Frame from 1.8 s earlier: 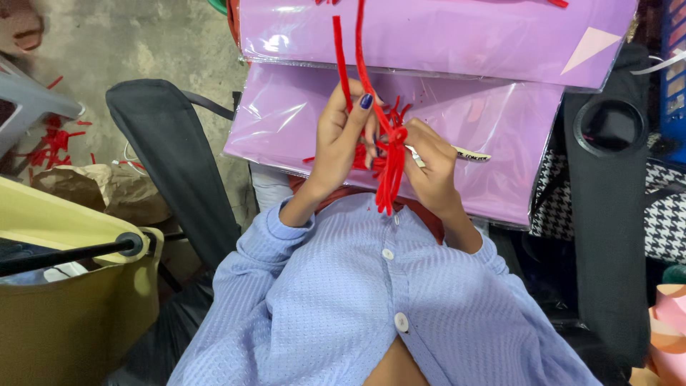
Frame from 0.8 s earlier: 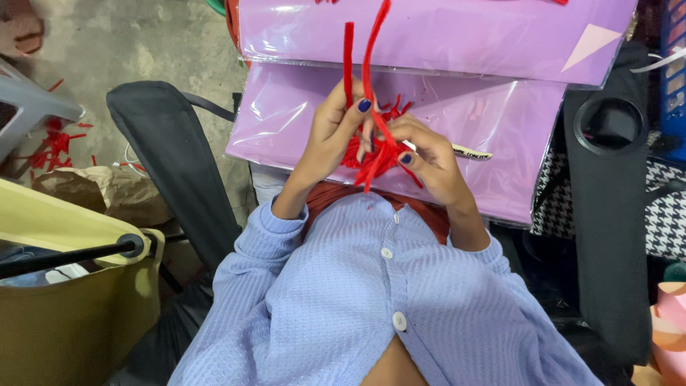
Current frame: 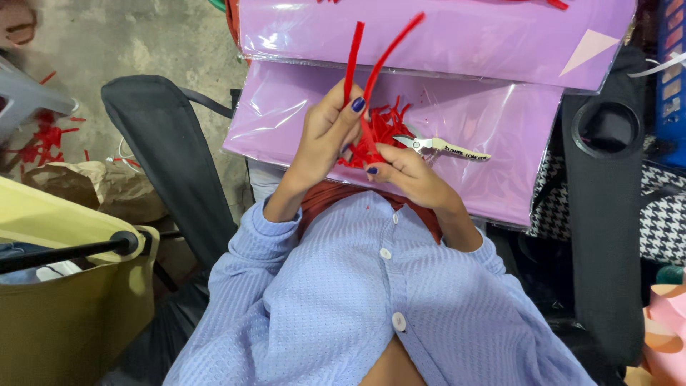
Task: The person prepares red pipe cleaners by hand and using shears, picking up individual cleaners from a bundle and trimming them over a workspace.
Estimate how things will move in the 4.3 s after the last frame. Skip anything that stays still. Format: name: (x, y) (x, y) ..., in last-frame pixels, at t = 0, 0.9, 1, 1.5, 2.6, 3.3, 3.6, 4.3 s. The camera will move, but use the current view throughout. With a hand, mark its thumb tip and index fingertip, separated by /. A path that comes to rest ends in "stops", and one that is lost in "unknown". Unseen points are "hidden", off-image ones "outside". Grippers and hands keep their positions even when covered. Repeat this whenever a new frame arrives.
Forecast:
red pipe cleaner bunch twisted into a petal: (369, 142) (405, 125) (422, 122) (413, 152) (390, 182) (395, 196) (393, 184) (389, 187)
left hand: (358, 101)/(369, 116) (366, 104)/(375, 66) (403, 125)/(415, 113) (408, 145)/(403, 144) (386, 170)/(388, 164) (401, 191)/(415, 176) (394, 174)/(384, 170) (401, 175)/(390, 196)
right hand: (370, 166)/(361, 171) (401, 149)/(405, 173) (412, 133)/(407, 159) (421, 157)/(395, 118) (393, 187)/(386, 210) (394, 194)/(394, 218) (395, 190)/(399, 215) (409, 174)/(404, 168)

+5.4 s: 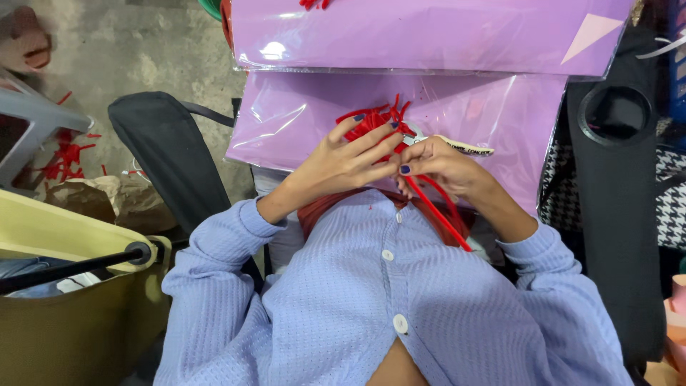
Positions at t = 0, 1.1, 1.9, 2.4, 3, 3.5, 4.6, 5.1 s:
red pipe cleaner bunch twisted into a petal: (399, 166) (394, 164) (393, 173) (394, 132) (385, 113) (375, 115) (389, 112) (381, 108)
left hand: (397, 155)/(392, 163) (400, 154)/(403, 171) (400, 162)/(388, 173) (391, 131)/(394, 125) (380, 119)/(380, 113) (376, 106)/(373, 114) (382, 111)/(379, 105) (372, 103)/(368, 102)
right hand: (402, 170)/(399, 176) (411, 147)/(414, 152) (413, 154)/(396, 152) (422, 148)/(409, 144) (375, 147)/(386, 142) (389, 144)/(385, 151) (382, 139)/(386, 146) (383, 128)/(397, 112)

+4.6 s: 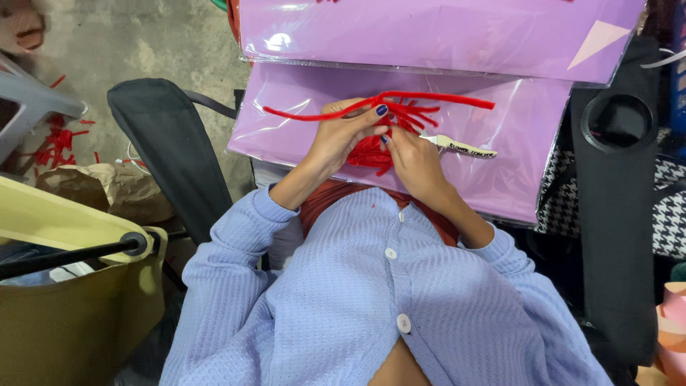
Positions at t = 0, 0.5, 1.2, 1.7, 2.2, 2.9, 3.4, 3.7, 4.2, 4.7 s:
red pipe cleaner bunch twisted into a petal: (394, 110) (388, 106) (384, 110) (392, 120) (387, 116) (381, 125) (392, 127) (395, 130) (411, 129) (406, 160)
left hand: (388, 109)/(386, 103) (379, 100)/(375, 99) (376, 99)/(372, 100) (386, 109)/(382, 108) (386, 107)/(383, 103) (387, 106)/(389, 106) (392, 118)/(394, 114) (394, 114)/(394, 110) (383, 126)/(401, 102) (398, 159)/(417, 143)
right hand: (387, 137)/(390, 144) (390, 126)/(405, 110) (387, 139)/(383, 145) (407, 128)/(403, 123) (408, 132)/(401, 137) (386, 147)/(385, 170) (388, 133)/(379, 153) (379, 138)/(371, 150) (409, 142)/(417, 166) (404, 175)/(420, 196)

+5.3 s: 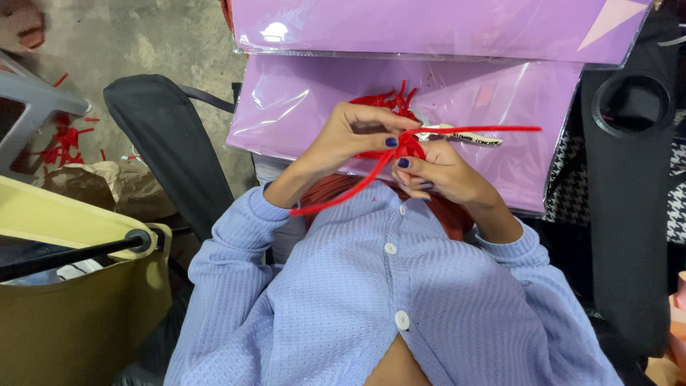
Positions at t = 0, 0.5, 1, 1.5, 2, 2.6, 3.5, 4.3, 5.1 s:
red pipe cleaner bunch twisted into a petal: (407, 147) (398, 141) (397, 142) (396, 145) (399, 166) (387, 139) (388, 137) (386, 127) (395, 127)
left hand: (401, 146)/(416, 123) (396, 136)/(399, 130) (402, 145)/(405, 135) (399, 143)/(407, 139) (407, 154)/(413, 161) (394, 123)/(398, 122) (397, 121)/(401, 116) (391, 111)/(391, 103) (401, 129)/(396, 110)
right hand: (401, 158)/(406, 184) (391, 144)/(409, 169) (394, 149)/(399, 172) (456, 114)/(439, 109) (418, 154)/(427, 181) (399, 150)/(404, 162) (385, 151)/(388, 157) (380, 138)/(368, 144) (388, 133)/(381, 145)

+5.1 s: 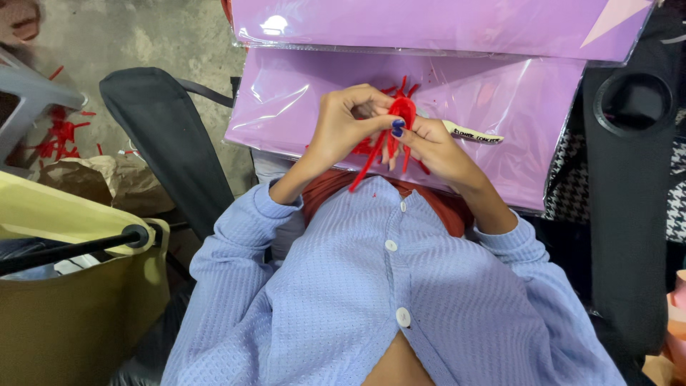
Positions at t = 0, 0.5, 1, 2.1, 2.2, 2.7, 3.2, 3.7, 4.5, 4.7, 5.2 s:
red pipe cleaner bunch twisted into a petal: (397, 123) (404, 114) (394, 107) (367, 97) (368, 99) (403, 132) (401, 134) (410, 156) (418, 175) stops
left hand: (403, 126)/(399, 106) (404, 117)/(418, 115) (399, 103)/(421, 93) (368, 89)/(386, 77) (369, 89)/(386, 78) (395, 134)/(411, 142) (398, 134)/(405, 158) (411, 160)/(430, 175) (422, 178)/(435, 198) (421, 176)/(434, 197) (416, 172)/(434, 192)
right hand: (389, 130)/(382, 142) (398, 124)/(393, 129) (403, 119)/(401, 124) (399, 123)/(388, 114) (396, 124)/(385, 116) (409, 125)/(408, 111) (413, 117)/(405, 119) (428, 155)/(414, 129) (431, 171)/(421, 161) (433, 166)/(423, 161) (436, 159)/(422, 155)

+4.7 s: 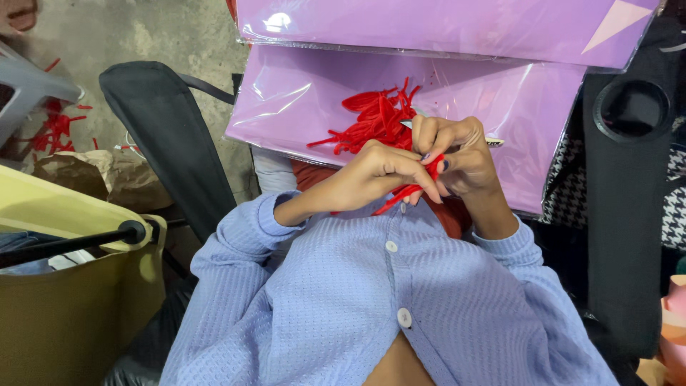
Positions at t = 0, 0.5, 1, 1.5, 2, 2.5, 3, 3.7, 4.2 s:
red pipe cleaner bunch twisted into a petal: (422, 176) (421, 172) (415, 171) (413, 149) (413, 166) (391, 112) (393, 108) (394, 108) (387, 109)
left hand: (425, 177)/(439, 199) (421, 173)/(439, 193) (414, 168)/(434, 190) (412, 157)/(406, 183) (411, 161)/(427, 182) (401, 121)/(416, 100) (402, 117)/(419, 96) (399, 113)/(418, 96) (408, 126)/(414, 97)
right hand: (438, 167)/(426, 163) (440, 160)/(426, 156) (429, 160)/(427, 154) (414, 156)/(409, 134) (413, 156)/(412, 145) (407, 136)/(417, 124) (400, 133)/(409, 123) (414, 134)/(418, 124) (403, 134)/(414, 123)

